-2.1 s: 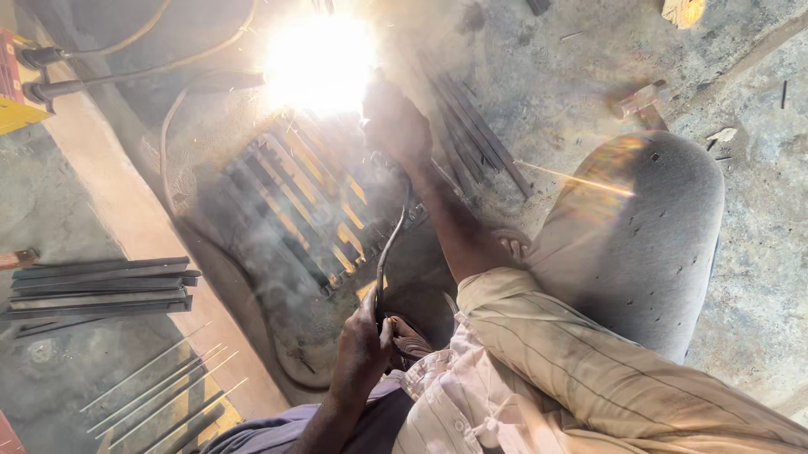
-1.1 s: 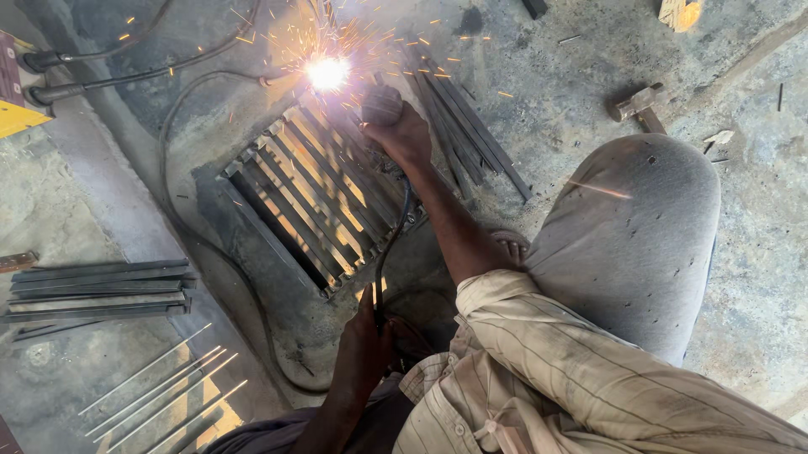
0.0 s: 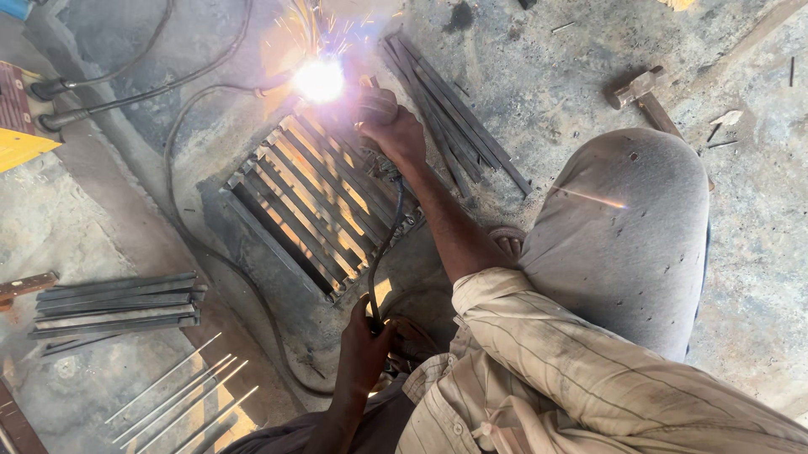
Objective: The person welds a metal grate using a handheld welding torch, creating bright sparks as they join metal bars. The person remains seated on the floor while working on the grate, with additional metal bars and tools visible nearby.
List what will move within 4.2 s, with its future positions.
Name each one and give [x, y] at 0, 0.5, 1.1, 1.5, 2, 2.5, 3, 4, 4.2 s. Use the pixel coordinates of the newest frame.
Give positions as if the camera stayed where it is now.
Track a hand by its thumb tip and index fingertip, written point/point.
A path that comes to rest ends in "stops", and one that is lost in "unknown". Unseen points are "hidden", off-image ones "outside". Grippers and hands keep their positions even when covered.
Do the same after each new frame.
handheld welding electrode holder: [374, 106] [374, 106] [375, 105] [374, 104] [387, 90] outside outside [396, 112] [392, 101]
black welding torch cable: [374, 267] [377, 268] [383, 268] [381, 266] [386, 241] [388, 141] [523, 137] [421, 240] [421, 240]
left hand: [393, 324]/[371, 295] [395, 323]/[386, 309] [395, 327]/[391, 322] [395, 319]/[390, 321] [395, 300]/[391, 296] [397, 237]/[385, 237] [495, 224]/[475, 204] [258, 249]/[264, 245] [390, 265]/[377, 266]
right hand: [359, 124]/[375, 118] [354, 120]/[376, 111] [358, 122]/[376, 116] [357, 120]/[366, 104] [365, 99]/[378, 82] outside outside [420, 135]/[389, 88] [414, 124]/[385, 72]

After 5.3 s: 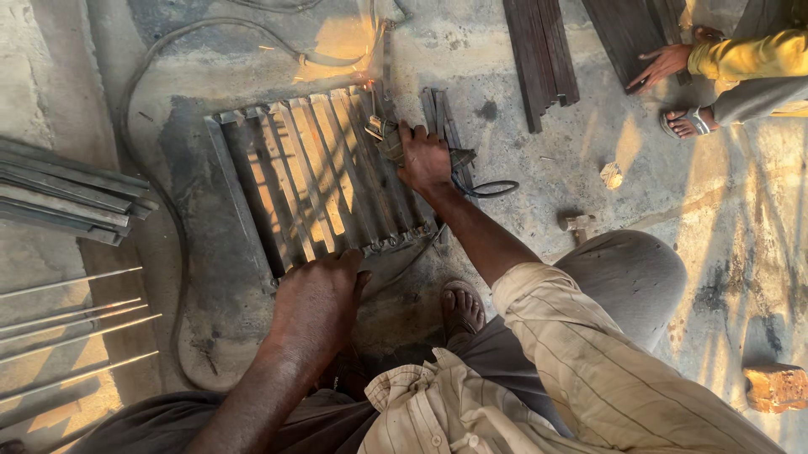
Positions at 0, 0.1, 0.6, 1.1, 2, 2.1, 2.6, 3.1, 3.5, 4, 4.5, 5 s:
handheld welding electrode holder: [394, 143] [394, 141] [393, 142] [393, 142] [393, 141] [393, 141] [392, 142] [392, 142] [392, 142] [391, 143] [378, 142] [377, 142]
right hand: [400, 170]/[402, 118] [400, 167]/[400, 121] [389, 161]/[403, 115] [392, 166]/[403, 116] [400, 167]/[404, 121] [400, 164]/[403, 117] [397, 167]/[401, 115] [396, 166]/[402, 115] [396, 169]/[404, 118] [395, 168]/[403, 117] [383, 170]/[386, 113] [382, 170]/[386, 114]

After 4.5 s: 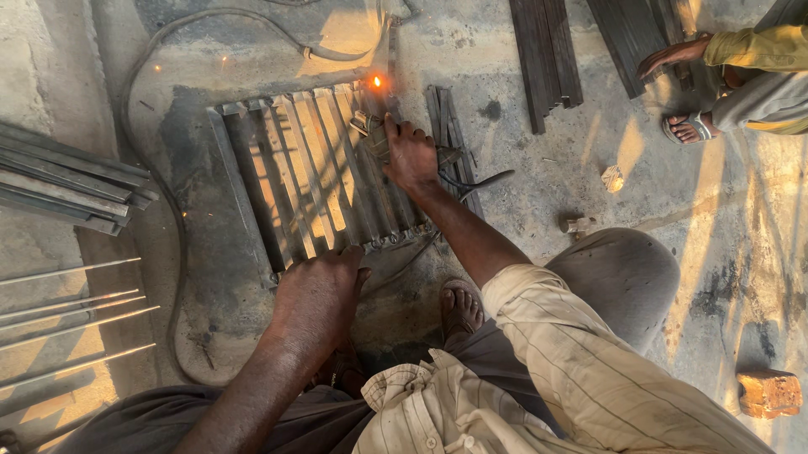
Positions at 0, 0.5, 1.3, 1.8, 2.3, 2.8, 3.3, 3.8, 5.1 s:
handheld welding electrode holder: [380, 139] [379, 139] [378, 139] [377, 139] [378, 139] [376, 138] [376, 137] [378, 139] [359, 135]
right hand: [385, 168]/[389, 110] [383, 168]/[389, 111] [386, 147]/[390, 110] [387, 165]/[392, 115] [390, 159]/[391, 113] [390, 157]/[391, 116] [391, 148]/[390, 114] [384, 159]/[391, 116] [369, 164]/[368, 109]

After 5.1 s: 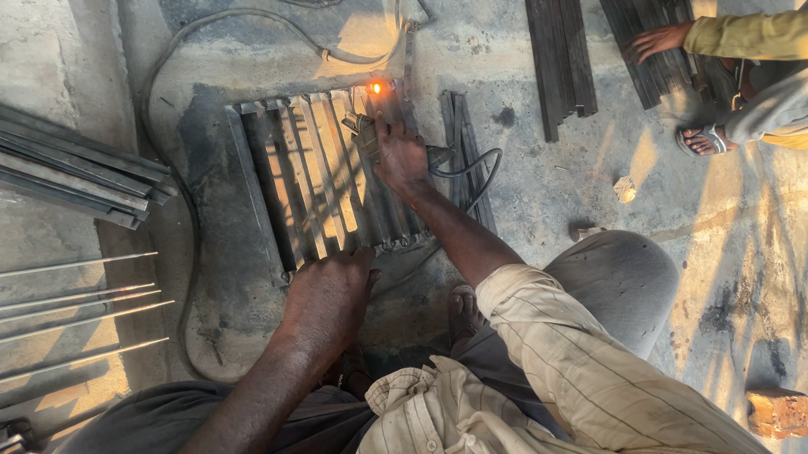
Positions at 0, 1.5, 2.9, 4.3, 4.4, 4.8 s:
right hand: [380, 167]/[381, 112] [390, 148]/[389, 116] [378, 154]/[389, 114] [369, 165]/[369, 111] [366, 168]/[371, 112] [368, 150]/[368, 130]

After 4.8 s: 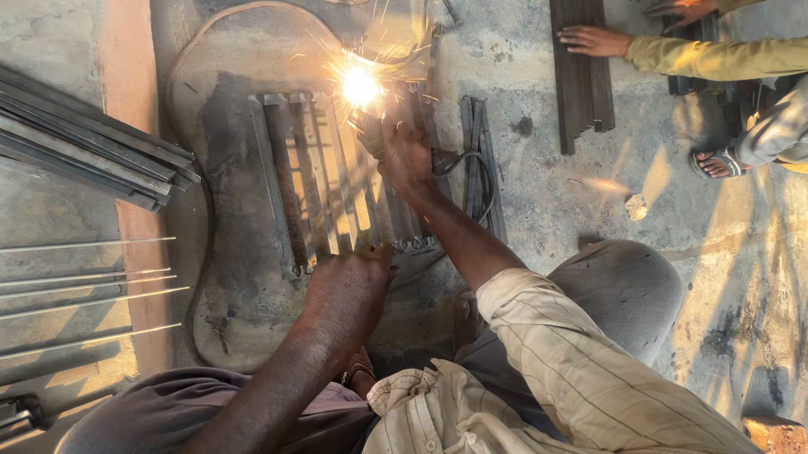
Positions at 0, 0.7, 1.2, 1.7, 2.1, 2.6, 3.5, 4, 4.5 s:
handheld welding electrode holder: [372, 135] [373, 135] [375, 137] [373, 136] [373, 137] [374, 136] [358, 131] [353, 139] [353, 139]
right hand: [382, 150]/[385, 129] [383, 162]/[388, 115] [385, 153]/[388, 122] [388, 150]/[387, 126] [385, 149]/[387, 125] [383, 151]/[390, 121] [355, 152]/[368, 105] [355, 162]/[367, 117] [356, 159]/[367, 120]

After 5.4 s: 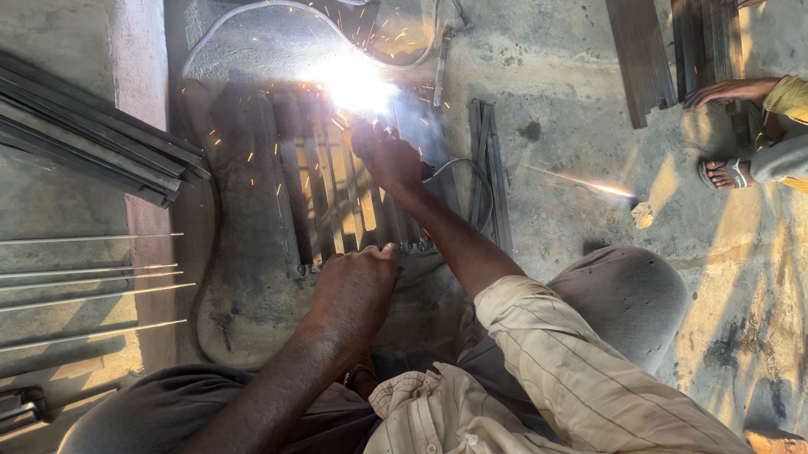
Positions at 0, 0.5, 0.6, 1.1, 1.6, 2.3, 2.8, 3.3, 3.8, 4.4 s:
handheld welding electrode holder: [364, 140] [364, 144] [363, 141] [362, 140] [362, 139] [361, 139] [370, 150] [364, 140] [364, 140] [339, 137]
left hand: [379, 278]/[380, 259] [391, 271]/[387, 261] [393, 276]/[383, 265] [396, 275]/[385, 264] [385, 276]/[383, 260] [379, 284]/[378, 263] [377, 276]/[387, 259] [387, 279]/[382, 262] [380, 276]/[387, 259] [392, 284]/[377, 270]
right hand: [355, 144]/[371, 119] [358, 155]/[371, 123] [360, 159]/[372, 122] [363, 161]/[373, 119] [364, 162]/[371, 121] [359, 158]/[372, 115] [359, 160]/[372, 119] [365, 158]/[373, 120] [363, 161]/[372, 118] [346, 164]/[354, 115]

